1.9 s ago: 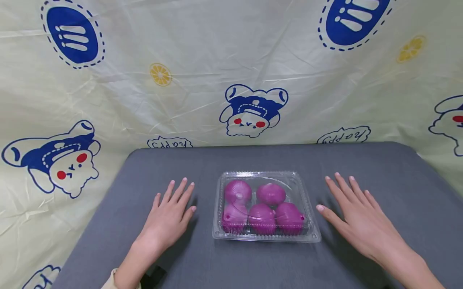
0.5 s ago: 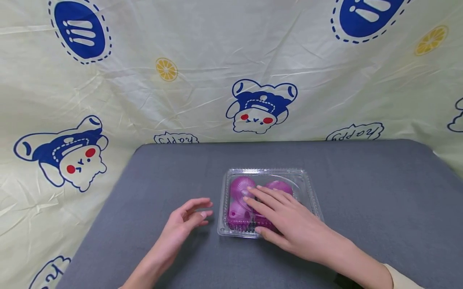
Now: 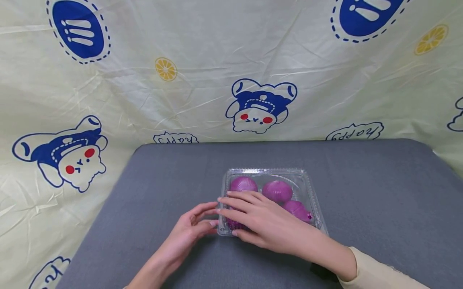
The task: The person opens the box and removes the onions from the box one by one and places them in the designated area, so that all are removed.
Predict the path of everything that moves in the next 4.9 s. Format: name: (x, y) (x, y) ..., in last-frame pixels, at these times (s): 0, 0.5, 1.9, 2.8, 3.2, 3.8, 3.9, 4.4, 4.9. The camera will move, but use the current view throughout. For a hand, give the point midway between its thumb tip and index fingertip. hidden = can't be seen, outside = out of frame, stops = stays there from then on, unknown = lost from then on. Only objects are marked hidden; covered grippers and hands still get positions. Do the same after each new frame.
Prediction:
left hand: (226, 211) (228, 216) (229, 218) (231, 213) (233, 211) (234, 207) (235, 209) stops
right hand: (234, 222) (226, 228) (234, 231) (228, 222) (228, 220) (237, 215) (245, 214) (283, 215) (290, 211)

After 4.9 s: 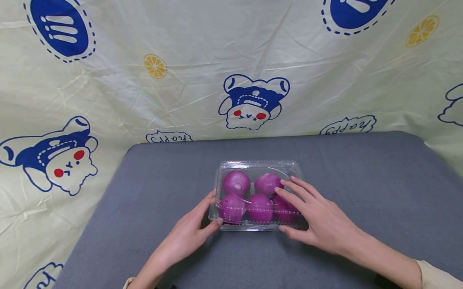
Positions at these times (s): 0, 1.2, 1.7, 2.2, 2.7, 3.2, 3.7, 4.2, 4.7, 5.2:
clear plastic box lid: (262, 189) (263, 182) (262, 172) (262, 149) (257, 136) (256, 131) (254, 134) (254, 149) stops
right hand: (285, 208) (295, 200) (303, 188) (318, 141) (308, 125) (299, 128) (298, 138) (294, 150) (296, 150) (305, 147)

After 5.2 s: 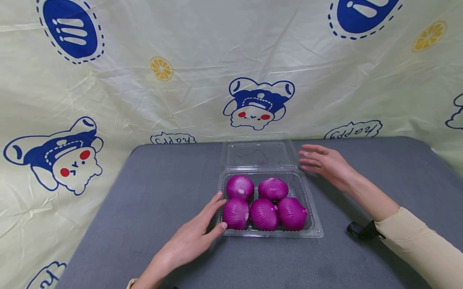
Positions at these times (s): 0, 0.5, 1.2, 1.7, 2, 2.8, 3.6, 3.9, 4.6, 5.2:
purple onion: (292, 214) (292, 214) (292, 214) (292, 214) (292, 213) (293, 209) (306, 196) (316, 190) (337, 186) (333, 181)
right hand: (309, 149) (311, 155) (301, 200) (298, 211) (295, 212) (297, 208) (311, 196) (320, 191) (338, 187) (334, 180)

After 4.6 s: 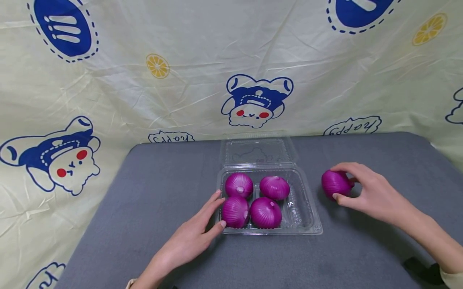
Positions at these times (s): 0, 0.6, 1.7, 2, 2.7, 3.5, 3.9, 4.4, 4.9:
purple onion: (275, 188) (275, 188) (275, 188) (275, 188) (275, 188) (274, 188) (277, 187) (286, 180) (303, 176)
right hand: (337, 184) (333, 177) (341, 177) (329, 175) (293, 189) (279, 190) (283, 190) (292, 183) (311, 176)

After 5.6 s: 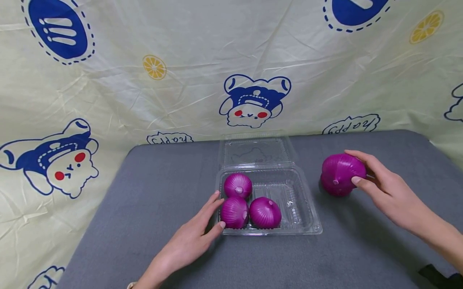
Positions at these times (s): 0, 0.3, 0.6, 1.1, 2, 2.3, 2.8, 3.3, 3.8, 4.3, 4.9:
purple onion: (344, 171) (360, 173) (368, 176) (373, 178) (369, 182) stops
right hand: (355, 167) (370, 167) (378, 168) (380, 165) (379, 167) (376, 167) (358, 178) (332, 188) (305, 202) (286, 205) (274, 207)

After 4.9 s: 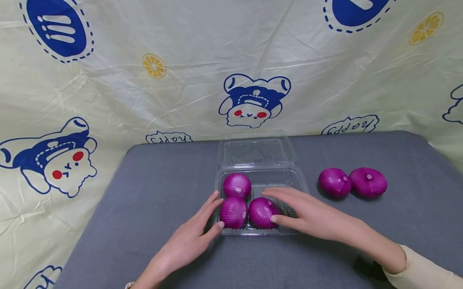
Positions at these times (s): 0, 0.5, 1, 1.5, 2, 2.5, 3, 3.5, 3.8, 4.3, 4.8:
purple onion: (264, 213) (264, 213) (266, 213) (267, 212) (268, 204) (276, 206) (297, 212) (333, 208) (357, 204) (383, 196) (406, 187)
right hand: (273, 207) (267, 211) (268, 211) (270, 212) (277, 199) (285, 198) (306, 201) (343, 198) (366, 194) (390, 187) (414, 178)

